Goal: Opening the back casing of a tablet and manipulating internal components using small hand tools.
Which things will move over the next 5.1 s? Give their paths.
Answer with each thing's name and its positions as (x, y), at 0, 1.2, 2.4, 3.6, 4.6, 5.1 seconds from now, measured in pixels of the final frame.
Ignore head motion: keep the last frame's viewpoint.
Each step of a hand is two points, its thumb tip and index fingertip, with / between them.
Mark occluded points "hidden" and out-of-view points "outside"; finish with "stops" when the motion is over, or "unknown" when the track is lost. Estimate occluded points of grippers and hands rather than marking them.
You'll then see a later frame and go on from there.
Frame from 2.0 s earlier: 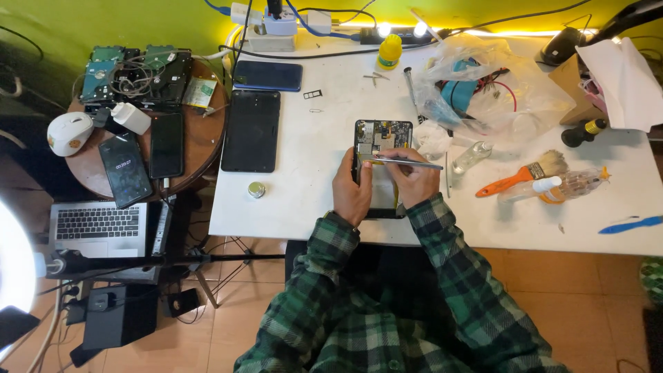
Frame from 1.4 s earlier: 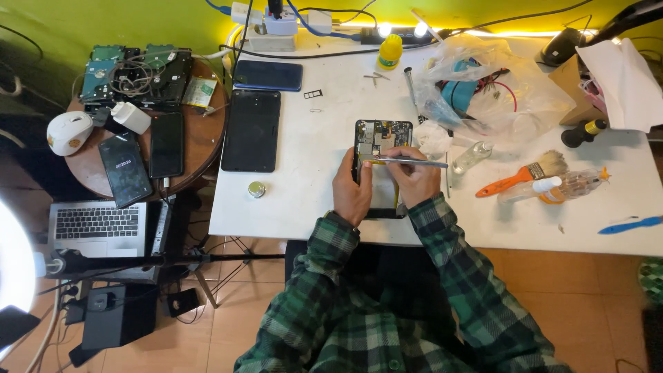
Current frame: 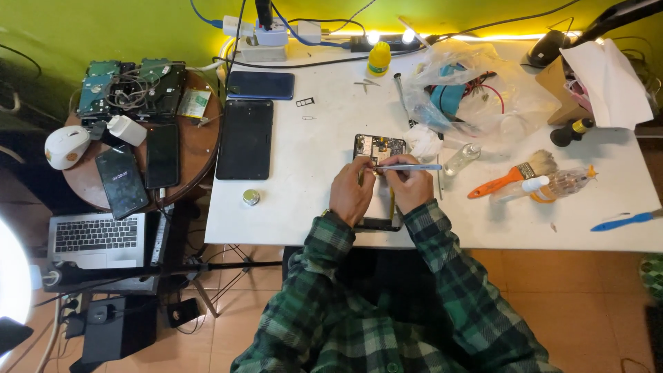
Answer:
opened tablet with exposed battery and circuit board: (378, 182) (381, 187) (378, 185) (376, 178) (370, 171) (369, 171)
left hand: (372, 170)/(374, 167) (377, 173)/(376, 171) (367, 173)/(369, 159) (367, 171)/(373, 162) (367, 168)/(339, 141) (363, 169)/(345, 146)
right hand: (386, 167)/(386, 164) (386, 167)/(385, 162) (384, 169)/(386, 164) (385, 167)/(391, 160) (405, 186)/(410, 169) (406, 176)/(410, 166)

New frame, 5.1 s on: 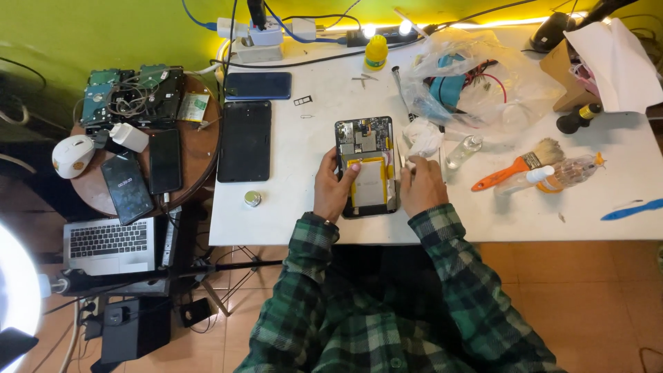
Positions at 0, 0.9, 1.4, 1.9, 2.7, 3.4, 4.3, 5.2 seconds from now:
opened tablet with exposed battery and circuit board: (368, 167) (364, 161) (371, 151) (359, 146) (361, 138) (360, 142) (363, 135) (366, 138)
left hand: (361, 165)/(342, 143) (353, 169)/(342, 146) (358, 173)/(351, 150) (345, 164)/(340, 145) (348, 164)/(340, 139) (345, 162)/(338, 141) (348, 179)/(342, 145) (350, 179)/(343, 146)
right hand: (406, 171)/(410, 160) (389, 180)/(390, 148) (392, 172)/(398, 143) (384, 176)/(387, 146) (385, 178)/(391, 146) (391, 180)/(392, 144) (391, 178)/(395, 143) (389, 166)/(392, 148)

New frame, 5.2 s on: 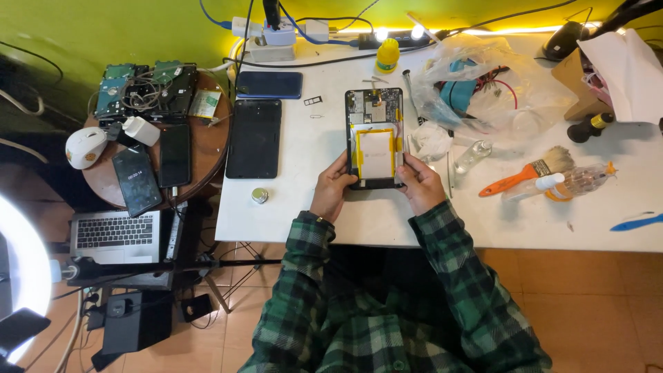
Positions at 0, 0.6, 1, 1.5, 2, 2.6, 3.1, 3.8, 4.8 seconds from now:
opened tablet with exposed battery and circuit board: (375, 139) (374, 143) (374, 145) (374, 146) (374, 146) (379, 139) (390, 166) (390, 169) (385, 150)
left hand: (357, 180)/(352, 147) (357, 175)/(350, 148) (356, 173)/(351, 147) (355, 168)/(352, 147) (349, 162)/(350, 147) (357, 173)/(354, 146) (362, 175)/(367, 160) (361, 176)/(368, 165) (359, 180)/(361, 157)
right hand: (397, 167)/(401, 151) (399, 164)/(403, 149) (402, 164)/(402, 152) (407, 163)/(403, 151) (409, 162)/(402, 150) (398, 171)/(402, 148) (402, 177)/(408, 171) (403, 178)/(408, 169) (403, 179)/(402, 157)

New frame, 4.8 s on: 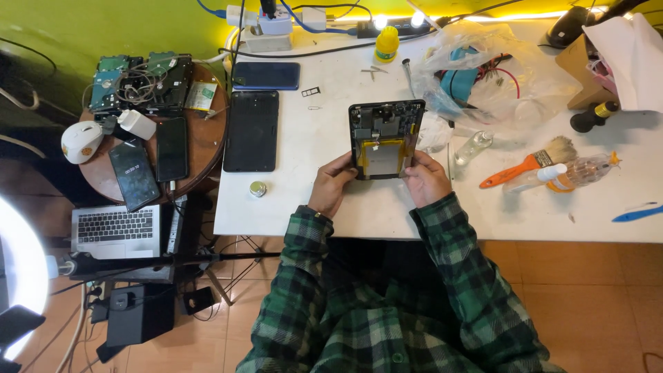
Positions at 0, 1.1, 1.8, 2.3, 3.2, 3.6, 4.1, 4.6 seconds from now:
opened tablet with exposed battery and circuit board: (384, 141) (380, 134) (378, 138) (377, 139) (382, 134) (382, 132) (386, 126) (388, 125)
right hand: (403, 171)/(402, 149) (401, 165)/(405, 142) (400, 168)/(408, 138) (401, 167)/(408, 138) (408, 161)/(413, 136) (408, 158)/(415, 135) stops

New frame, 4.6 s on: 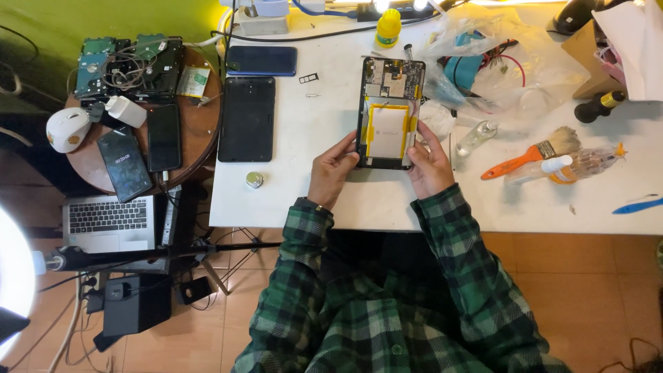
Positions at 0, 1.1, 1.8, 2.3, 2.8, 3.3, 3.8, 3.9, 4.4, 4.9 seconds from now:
opened tablet with exposed battery and circuit board: (390, 114) (374, 139) (371, 144) (378, 156) (376, 160) (375, 164) (376, 163) (377, 163) (376, 158) (378, 154)
metal tweezers: hidden hidden hidden (416, 157) (423, 143) (432, 167) (446, 151) (445, 155) (395, 159) (394, 142)
left hand: (357, 156)/(353, 131) (350, 149)/(348, 138) (350, 144)/(354, 136) (353, 147)/(359, 132) (353, 148)/(359, 141) (354, 146)/(361, 148) (349, 149)/(362, 148) (347, 150)/(361, 147) (347, 149)/(359, 144) (353, 149)/(361, 141)
right hand: (410, 149)/(420, 122) (404, 159)/(406, 129) (403, 152)/(405, 140) (408, 154)/(411, 146) (427, 161)/(436, 147) (435, 162)/(427, 161) (450, 148)/(444, 144) (453, 153)/(447, 149) (389, 160)/(407, 153) (396, 141)/(421, 131)

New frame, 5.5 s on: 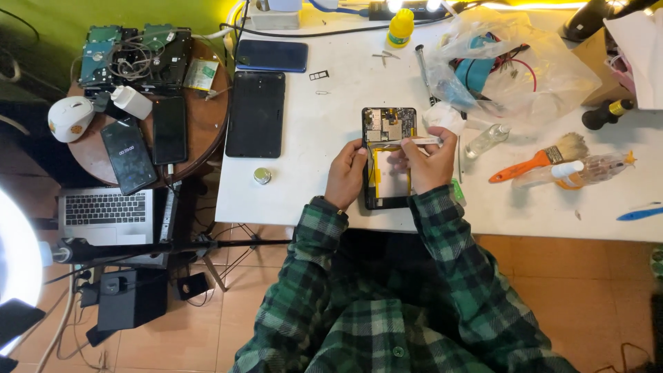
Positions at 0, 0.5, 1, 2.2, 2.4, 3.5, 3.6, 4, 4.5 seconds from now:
metal tweezers: (406, 142) (407, 142) (407, 144) (405, 146) (407, 146) (438, 156) (438, 157) (452, 157) (450, 166)
left hand: (363, 149)/(373, 139) (364, 148)/(373, 139) (365, 149)/(373, 140) (365, 149)/(375, 139) (365, 149)/(373, 139) (369, 152)/(357, 120) (367, 151)/(365, 124) (366, 149)/(367, 140) (366, 147)/(364, 142)
right hand: (406, 144)/(431, 133) (405, 142)/(430, 135) (404, 140)/(429, 137) (406, 142)/(428, 141) (405, 141)/(428, 140) (439, 154)/(480, 143) (438, 155)/(480, 143) (452, 157)/(493, 150) (459, 162)/(501, 154)

